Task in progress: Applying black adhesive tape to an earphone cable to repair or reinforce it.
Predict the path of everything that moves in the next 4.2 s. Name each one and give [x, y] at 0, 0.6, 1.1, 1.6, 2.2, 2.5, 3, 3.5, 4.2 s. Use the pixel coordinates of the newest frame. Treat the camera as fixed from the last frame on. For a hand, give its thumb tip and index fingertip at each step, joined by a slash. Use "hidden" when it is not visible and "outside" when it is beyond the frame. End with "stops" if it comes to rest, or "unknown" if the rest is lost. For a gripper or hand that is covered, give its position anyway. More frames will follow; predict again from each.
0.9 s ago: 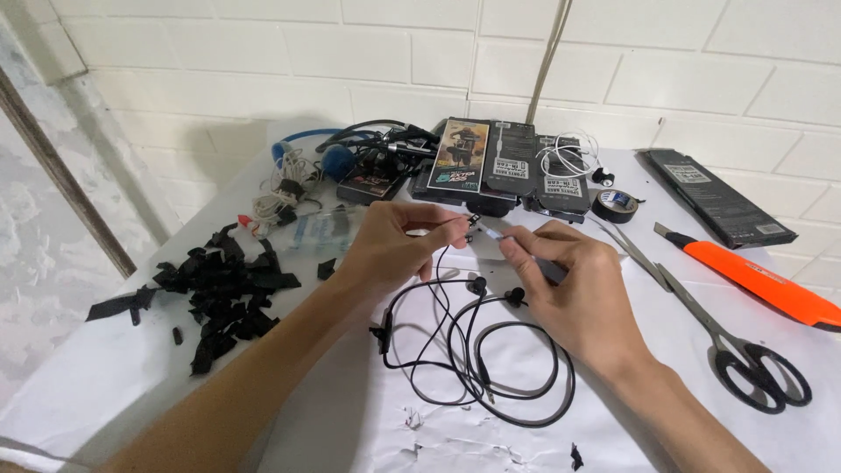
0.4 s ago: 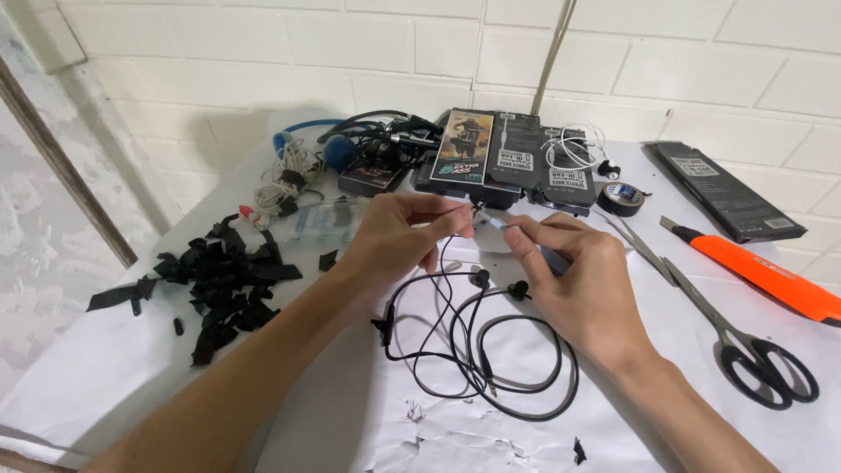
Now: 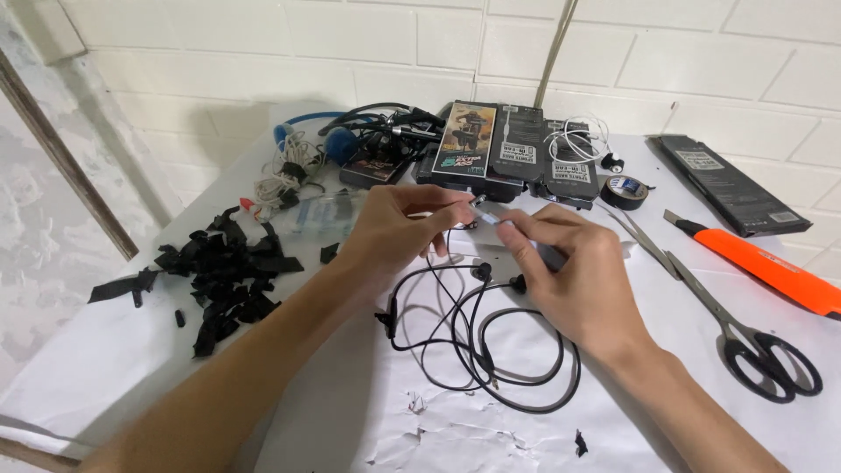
small gray-blue brush tool: [522, 236] [529, 231] [522, 239] [530, 235] [526, 236] [529, 233] [541, 223] [531, 230] [527, 235]
left hand: [471, 213]/[473, 203] [477, 220]/[478, 211] [476, 214]/[476, 216] [479, 211]/[476, 219] [483, 211]/[477, 217] [483, 212]/[478, 221] [479, 211]/[476, 218] [472, 208]/[468, 212] [464, 207]/[457, 208]
right hand: [504, 232]/[493, 230] [511, 224]/[501, 238] [490, 231]/[487, 221] [500, 224]/[499, 215] [500, 231]/[493, 230] [501, 230]/[494, 237] [526, 226]/[515, 221] [513, 219]/[505, 217] [502, 231]/[498, 226]

